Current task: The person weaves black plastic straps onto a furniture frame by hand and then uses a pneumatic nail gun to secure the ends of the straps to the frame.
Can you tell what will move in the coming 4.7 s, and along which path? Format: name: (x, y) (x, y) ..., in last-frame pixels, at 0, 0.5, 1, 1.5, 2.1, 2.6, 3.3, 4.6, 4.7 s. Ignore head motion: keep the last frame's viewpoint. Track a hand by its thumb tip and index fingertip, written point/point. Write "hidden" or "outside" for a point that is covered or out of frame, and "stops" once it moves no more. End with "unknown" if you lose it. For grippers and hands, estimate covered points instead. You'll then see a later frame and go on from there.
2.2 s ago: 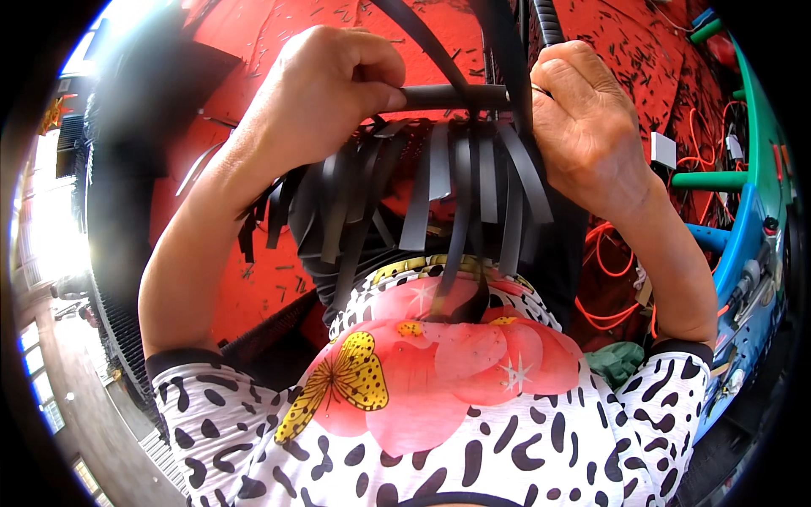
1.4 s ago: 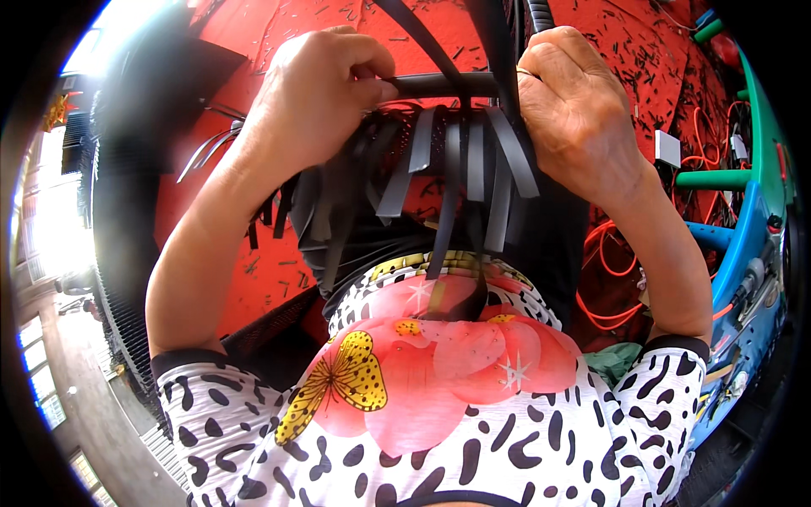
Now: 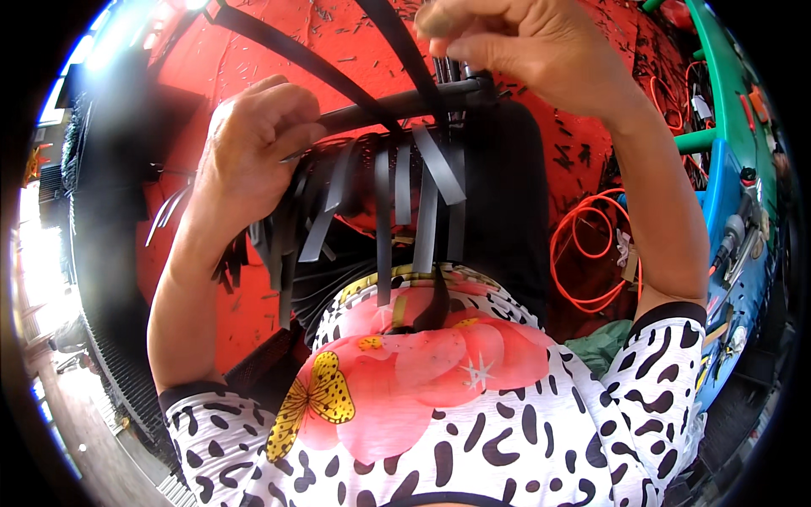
black woven furniture frame: (387, 117) (361, 118) (342, 122) (311, 131) (304, 144) (314, 141) (318, 138) (364, 121) (365, 125)
long black plastic strap: (405, 51) (428, 54) (406, 57) (293, 77) (285, 104) (399, 70) (349, 82) (488, 80) (491, 92)
left hand: (312, 127)/(302, 116) (297, 110)/(289, 109) (285, 104)/(287, 102) (273, 111)/(286, 101) (280, 127)/(284, 125) (273, 135)/(288, 125) (284, 129)/(295, 120) (303, 114)/(314, 111) (307, 116)/(321, 106)
right hand: (453, 49)/(429, 34) (445, 107)/(427, 78) (422, 106)/(399, 87) (385, 110)/(356, 98) (367, 130)/(335, 120) (378, 98)/(354, 93) (374, 121)/(349, 115) (451, 109)/(432, 86) (447, 112)/(424, 88)

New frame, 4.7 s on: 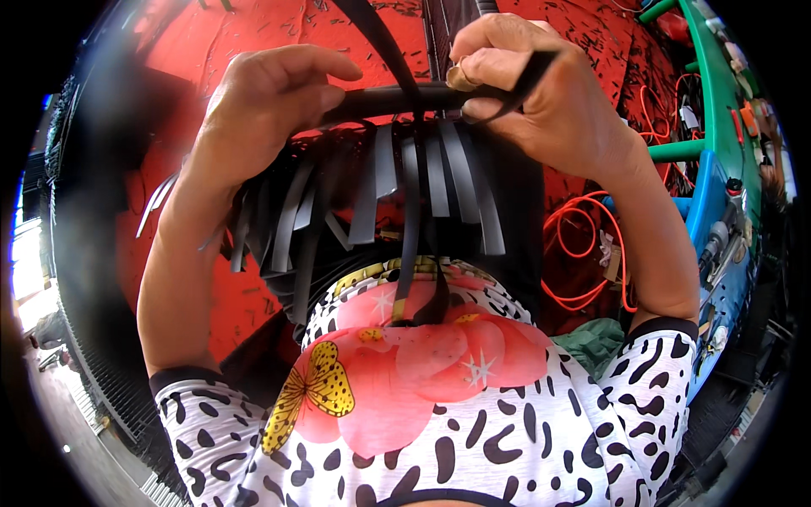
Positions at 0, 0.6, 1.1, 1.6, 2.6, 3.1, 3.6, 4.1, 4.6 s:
black woven furniture frame: (393, 104) (408, 119) (426, 120) (416, 124) (411, 117) (397, 134) (380, 141) (391, 117) (386, 109)
long black plastic strap: (522, 84) (492, 100) (494, 103) (499, 96) (508, 83) (477, 109) (480, 116) (428, 92) (428, 92)
left hand: (331, 90)/(345, 82) (359, 113)/(361, 116) (352, 112)/(350, 112) (359, 108)/(343, 116) (363, 108)/(363, 109) (349, 129)/(344, 131) (337, 130)/(334, 129) (318, 117)/(328, 108) (317, 107)/(320, 109)
right hand: (476, 99)/(459, 72) (477, 124)/(488, 107) (480, 109)/(472, 92) (479, 119)/(454, 90) (480, 102)/(469, 77) (467, 111)/(448, 110) (446, 126)/(434, 128) (458, 117)/(445, 91) (469, 112)/(469, 72)

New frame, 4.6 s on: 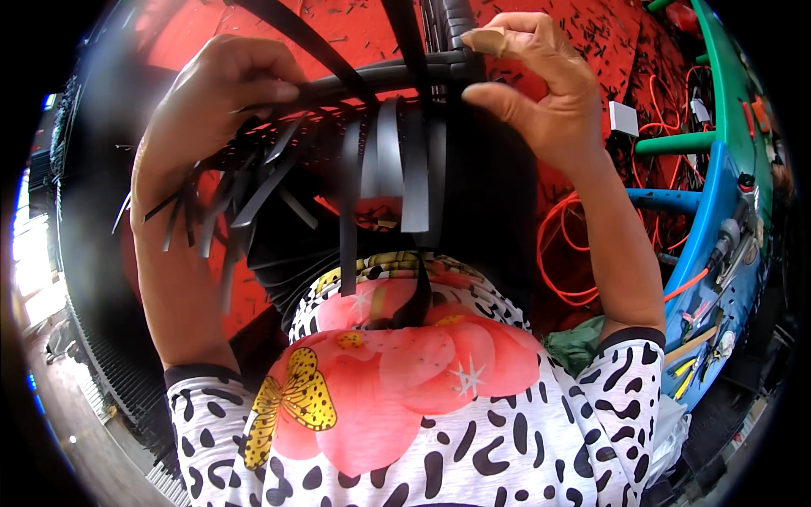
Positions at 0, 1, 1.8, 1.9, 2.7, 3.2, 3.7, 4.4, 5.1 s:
black woven furniture frame: (367, 86) (299, 75) outside outside outside outside outside outside outside
long black plastic strap: (405, 38) outside outside outside hidden outside outside outside outside
left hand: (284, 84)/(289, 87) (245, 91)/(229, 91) outside outside outside outside outside outside outside
right hand: (468, 89)/(470, 41) (394, 64)/(393, 36) unknown

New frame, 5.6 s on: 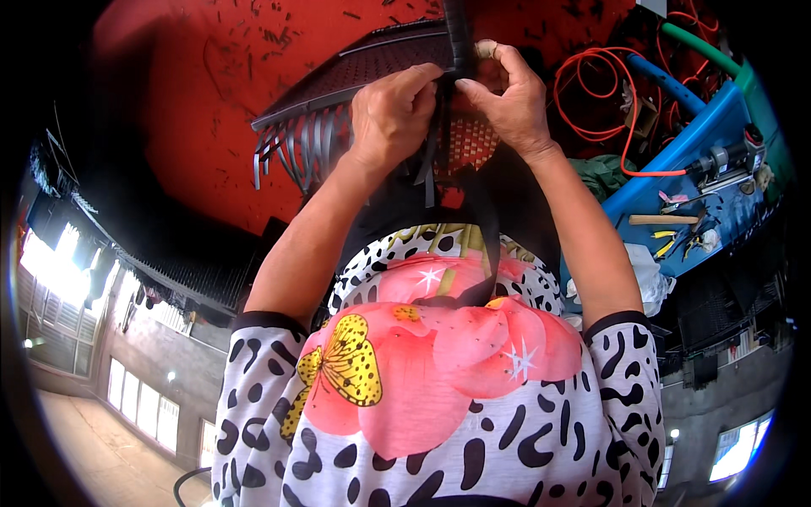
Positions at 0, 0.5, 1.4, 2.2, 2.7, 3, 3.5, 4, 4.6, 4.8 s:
black woven furniture frame: (408, 53) (409, 68) (409, 76) (415, 71) (425, 74) (427, 72) (415, 71) stops
long black plastic strap: (444, 99) (442, 115) (438, 121) (449, 98) (456, 103) (458, 101) (443, 106) (445, 106) stops
left hand: (430, 80)/(437, 70) (425, 108)/(439, 90) (427, 108)/(423, 85) (434, 99)/(444, 83) (443, 103)/(455, 92) (449, 103)/(461, 92) (439, 104)/(432, 92) (434, 95)/(435, 84) (429, 96)/(431, 89) (428, 98)/(430, 86)
right hand: (458, 80)/(474, 47) (461, 84)/(473, 56) (446, 85)/(467, 41) (460, 90)/(463, 58) (473, 97)/(487, 52) (471, 96)/(487, 53) (465, 89)/(457, 76) (465, 91)/(458, 78) (460, 101)/(458, 81) (459, 103)/(458, 80)

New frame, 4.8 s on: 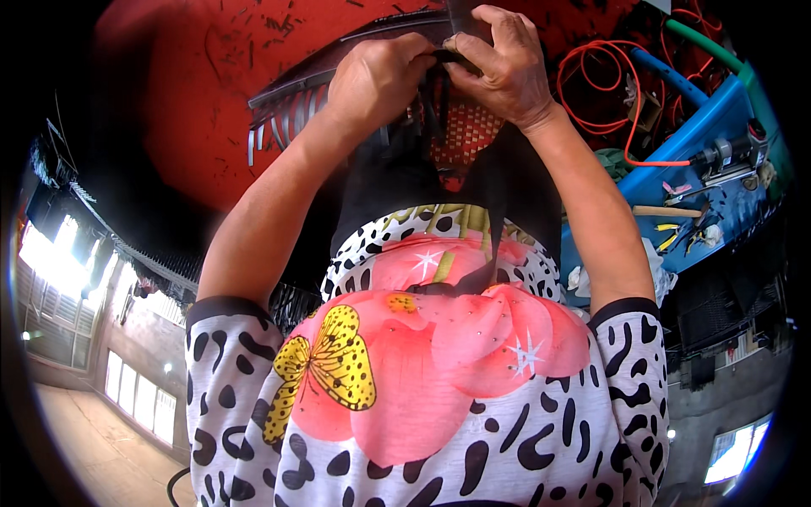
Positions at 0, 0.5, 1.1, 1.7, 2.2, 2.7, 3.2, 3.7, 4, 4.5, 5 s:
black woven furniture frame: (408, 28) (404, 27) (394, 21) (385, 49) (382, 58) (384, 55) (399, 45) outside outside (435, 5) (387, 51)
grey pneumatic nail gun: (732, 152) (732, 152) (732, 152) (732, 152) (732, 152) (732, 152) (732, 152) (732, 152) (732, 152) hidden (598, 178)
long black plastic strap: (446, 58) (440, 57) (428, 54) (408, 82) (394, 82) (396, 80) (405, 73) hidden hidden hidden hidden
left hand: (424, 57)/(426, 45) (423, 56)/(424, 44) (418, 47)/(414, 41) (384, 72)/(380, 71) (367, 78)/(355, 87) (367, 78)/(357, 86) (371, 71)/(354, 79) (457, 39)/(429, 50) (481, 27)/(457, 40) (381, 43)/(362, 55) (370, 87)/(356, 95)
right hand: (458, 61)/(457, 35) (452, 59)/(455, 38) (436, 43)/(436, 29) (424, 63)/(425, 51) (425, 71)/(424, 61) (432, 71)/(430, 60) (443, 63)/(445, 54) (616, 65)/(621, 46) (753, 146)/(761, 167) (756, 165)/(752, 167) (627, 237)/(635, 197)

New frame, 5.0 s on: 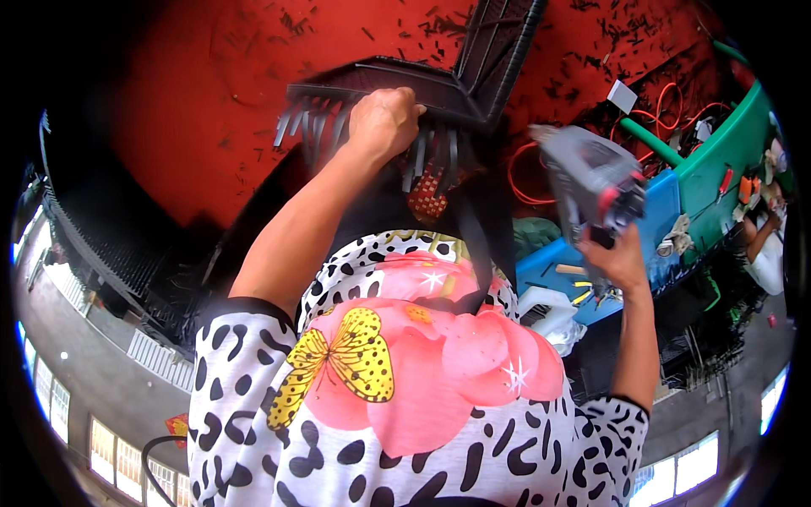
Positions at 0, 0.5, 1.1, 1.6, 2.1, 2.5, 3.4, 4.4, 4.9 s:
black woven furniture frame: (444, 86) (425, 75) (431, 74) (432, 78) (442, 81) (451, 84) (499, 95) (471, 76) (516, 77)
grey pneumatic nail gun: (589, 180) (477, 181) (482, 180) (484, 180) (571, 194) (615, 227) (640, 210) (650, 222) (647, 198)
left hand: (420, 106)/(403, 108) (409, 103)/(393, 108) (414, 106)/(400, 111) (410, 112)/(402, 116) (411, 102)/(405, 103) (414, 91)/(405, 92) (467, 94)/(455, 93) (420, 79)/(423, 60) (586, 167)/(603, 152)
right hand: (578, 248)/(585, 224) (484, 203)/(472, 152) (492, 201)/(476, 148) (487, 202)/(480, 153) (550, 238)/(563, 208) (601, 243)/(602, 244) (653, 228)/(651, 226) (667, 235)/(660, 233) (680, 221)/(676, 210)

